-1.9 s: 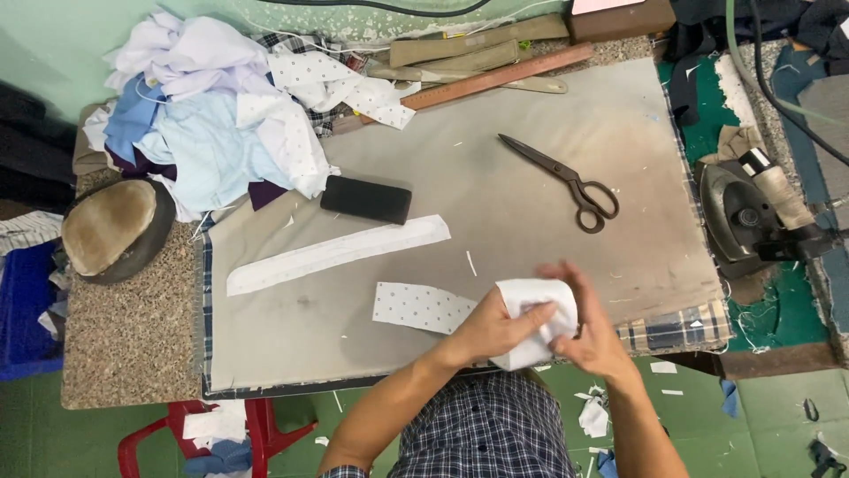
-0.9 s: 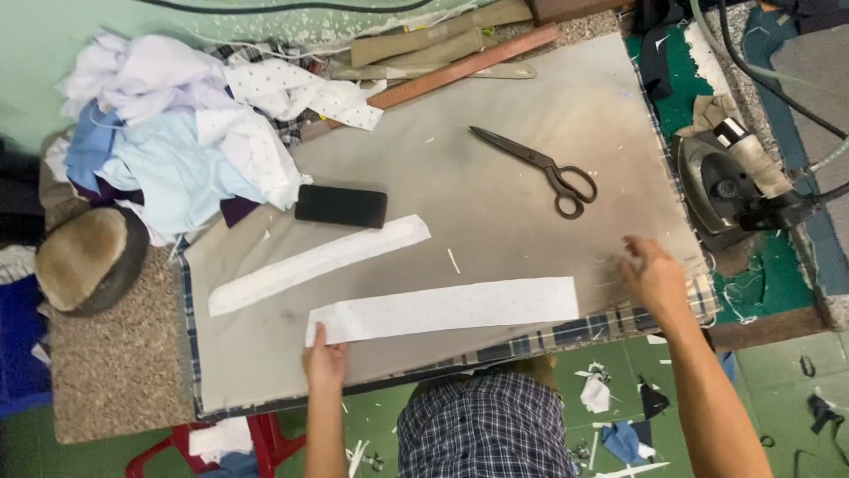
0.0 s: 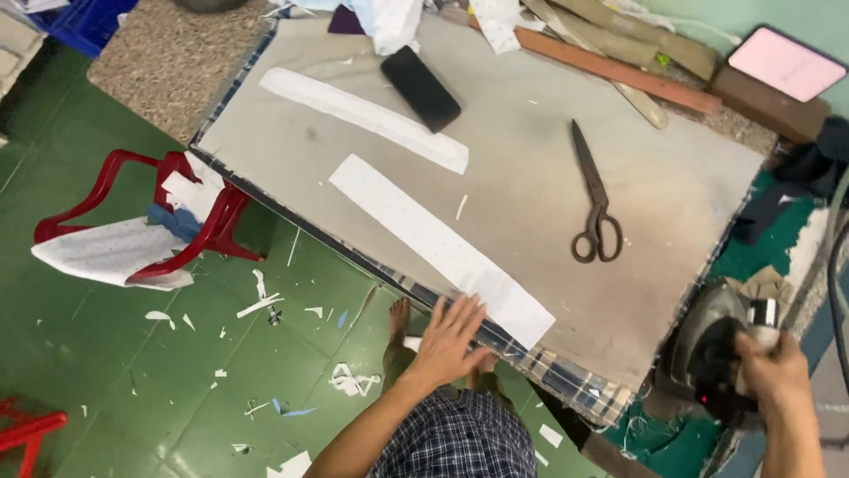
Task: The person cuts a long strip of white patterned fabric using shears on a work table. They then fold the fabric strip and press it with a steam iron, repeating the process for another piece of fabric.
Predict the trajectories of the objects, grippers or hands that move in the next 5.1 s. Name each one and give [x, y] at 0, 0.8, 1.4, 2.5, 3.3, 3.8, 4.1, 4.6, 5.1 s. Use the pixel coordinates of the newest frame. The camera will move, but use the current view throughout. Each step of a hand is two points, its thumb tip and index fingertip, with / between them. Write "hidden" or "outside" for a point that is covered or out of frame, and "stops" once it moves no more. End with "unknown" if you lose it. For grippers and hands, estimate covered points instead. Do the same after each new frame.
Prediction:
white dotted fabric strip: [440, 247] [440, 247] [440, 247] [438, 247] [437, 244] [397, 210] stops
large metal shears: [596, 194] [596, 194] [596, 194] [596, 194] [596, 194] [609, 192] [613, 197] [526, 219] [468, 295]
steam iron: [730, 352] [347, 178] [424, 244] [607, 328] stops
left hand: [492, 346]/[483, 302] [247, 308]/[211, 295] [363, 260]/[341, 223] [525, 328]/[514, 327] [530, 331]/[527, 326] [341, 207]/[336, 193] [330, 244]/[321, 229] [360, 226]/[359, 187] [355, 226]/[351, 185]
right hand: [742, 334]/[759, 339] [313, 155]/[348, 148] [400, 220]/[429, 228] [606, 339]/[643, 324] [599, 311]/[636, 305] [633, 246]/[644, 227] [624, 231]/[629, 211] [506, 256]/[535, 248] [437, 337]/[456, 328]

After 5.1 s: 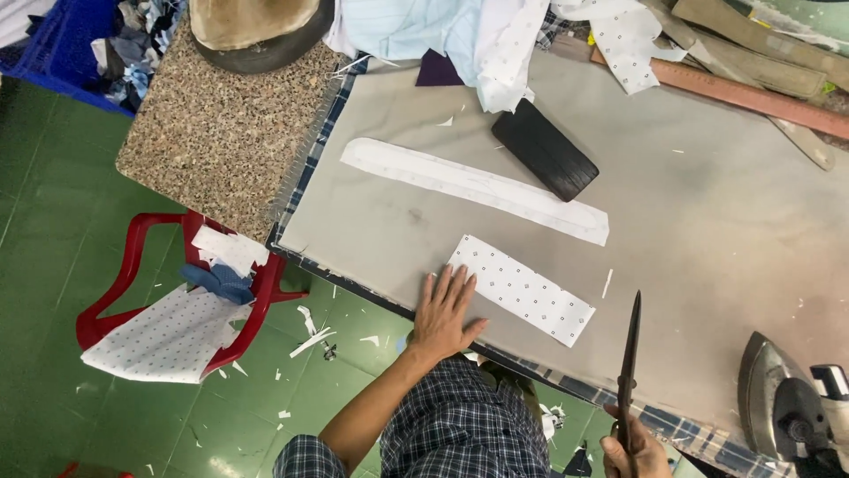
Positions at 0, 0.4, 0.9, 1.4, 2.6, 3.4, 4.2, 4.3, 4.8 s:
white dotted fabric strip: [523, 289] [523, 289] [523, 289] [523, 289] [469, 243] [231, 258] stops
large metal shears: [626, 382] [644, 398] [630, 400] [627, 388] [701, 237] hidden [727, 205] stops
left hand: [487, 321]/[473, 273] [530, 331]/[513, 300] [601, 357]/[584, 311] [599, 354]/[589, 308] [477, 293]/[474, 273] [218, 300]/[206, 302] [559, 316]/[556, 272] [630, 337]/[631, 290] [703, 231]/[700, 190]
right hand: [603, 436]/[607, 411] [625, 447]/[625, 426] [643, 452]/[634, 423] [644, 436]/[621, 432] [639, 288]/[651, 260] [271, 317]/[279, 276] [625, 393]/[647, 378] [712, 420]/[738, 410] [792, 414]/[820, 415]

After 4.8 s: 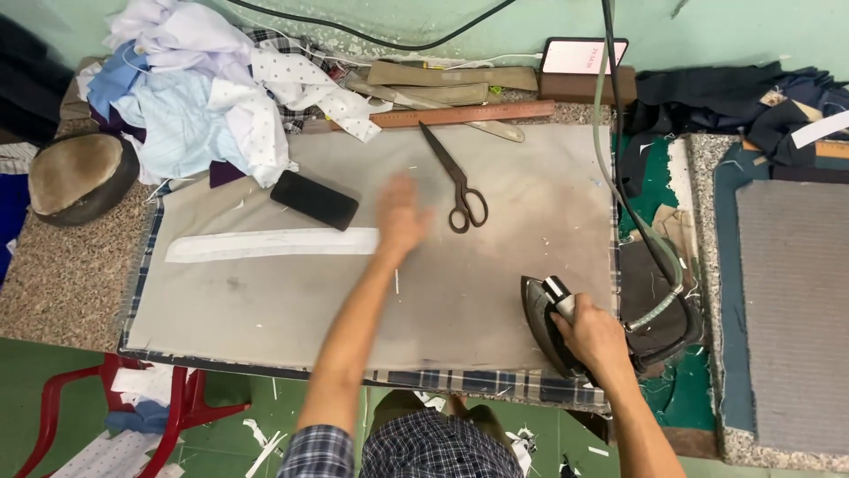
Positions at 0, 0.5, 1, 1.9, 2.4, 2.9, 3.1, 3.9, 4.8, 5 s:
white collar band strip: [279, 243] [279, 243] [279, 243] [332, 295] [371, 331] stops
steam iron: [564, 325] [543, 297] [544, 293] [549, 292] [555, 291] [357, 339] [299, 309] [311, 314] [543, 308] [561, 279]
left hand: [432, 209]/[414, 182] [372, 218]/[360, 201] [328, 259]/[319, 227] [281, 261]/[284, 253] [272, 321]/[251, 321] [216, 326]/[194, 313] [221, 327]/[188, 318] [219, 328]/[181, 320] [244, 331]/[208, 324] [287, 325]/[254, 317]
right hand: [555, 323]/[578, 316] [539, 296]/[556, 287] [426, 291]/[433, 266] [564, 335]/[570, 301] [530, 275]/[548, 255] [314, 344]/[339, 324] [248, 317]/[279, 295] [252, 318]/[282, 301] [516, 292]/[545, 285] [538, 257]/[567, 245]

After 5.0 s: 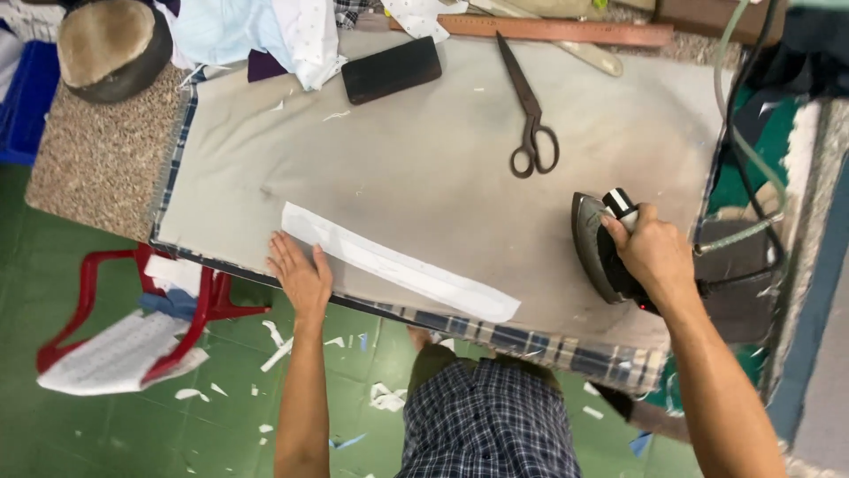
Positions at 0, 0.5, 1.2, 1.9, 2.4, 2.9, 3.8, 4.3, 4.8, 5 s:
white collar band strip: [398, 270] [398, 270] [398, 270] [398, 270] [398, 270] [398, 270] [329, 215] [407, 252] [427, 263] [426, 259]
large metal shears: [529, 106] [536, 115] [372, 224] [348, 206] [488, 144] [507, 126] stops
steam iron: [618, 250] [640, 213] [640, 213] [640, 213] [640, 213] [632, 245] [630, 226] [625, 219] [638, 227] [638, 227]
left hand: [316, 248]/[283, 234] [329, 248]/[294, 237] [305, 248]/[283, 235] [307, 246]/[280, 234] [309, 230]/[281, 215] [389, 147]/[370, 121] [385, 270]/[382, 253] [536, 312]/[496, 279] [549, 335]/[523, 294] [543, 327]/[530, 296]
right hand: [607, 222]/[643, 214] [539, 169]/[545, 138] [392, 234]/[407, 241] [356, 234]/[377, 226] [465, 175]/[492, 159] [601, 222]/[620, 192] [612, 203]/[642, 193] [610, 211]/[635, 182] [538, 303]/[542, 282] [538, 305]/[541, 280]

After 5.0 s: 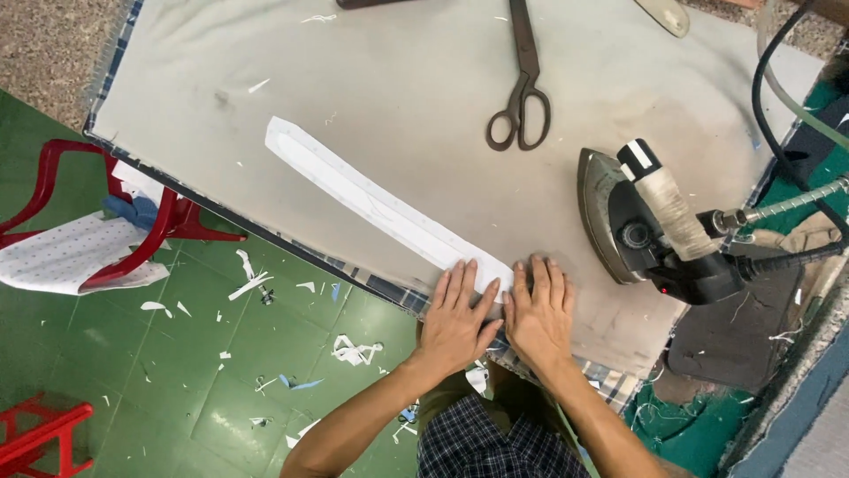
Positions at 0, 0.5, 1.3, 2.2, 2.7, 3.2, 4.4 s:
steam iron: [649, 226] [649, 226] [642, 222] [564, 302] [565, 311] stops
left hand: [503, 320]/[498, 281] [495, 299]/[509, 278] [507, 322]/[504, 294] [505, 317]/[503, 293] [506, 316]/[501, 294] [492, 287]/[475, 288] [461, 276]/[494, 255]
right hand: [506, 293]/[517, 266] [506, 321]/[505, 297] [648, 220]/[676, 187] [551, 306]/[577, 285] [547, 327]/[585, 312] [554, 332]/[584, 313] [555, 325]/[584, 306]

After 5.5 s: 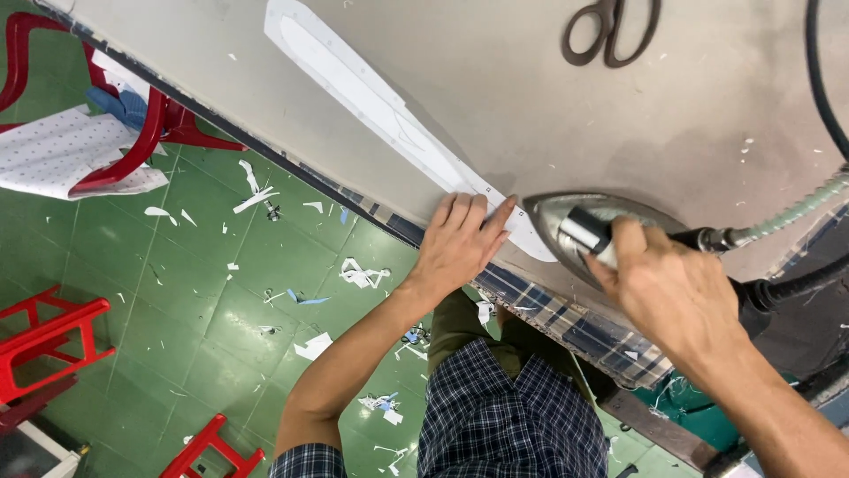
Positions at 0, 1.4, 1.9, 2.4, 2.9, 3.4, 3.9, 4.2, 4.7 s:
white collar band strip: [405, 135] [398, 138] [393, 136] [390, 108] [390, 108] [390, 130] [377, 133] [364, 129] [368, 128]
steam iron: [608, 242] [572, 208] [562, 211] [574, 206] [575, 204] [567, 206] [542, 189] [545, 189] [515, 165]
left hand: [509, 233]/[509, 195] [478, 220]/[473, 185] [451, 202]/[439, 169] [537, 80]/[547, 20] [471, 49]/[471, 5] [457, 181]/[474, 144] [460, 210]/[453, 180] [452, 182]/[448, 145] [440, 190]/[432, 165]
right hand: [594, 255]/[626, 243] [540, 224]/[599, 207] [536, 252]/[570, 178] [570, 256]/[586, 195] [530, 234]/[563, 199] [538, 230]/[560, 180] [545, 211]/[558, 185] [556, 215]/[562, 186] [526, 191]/[531, 161]

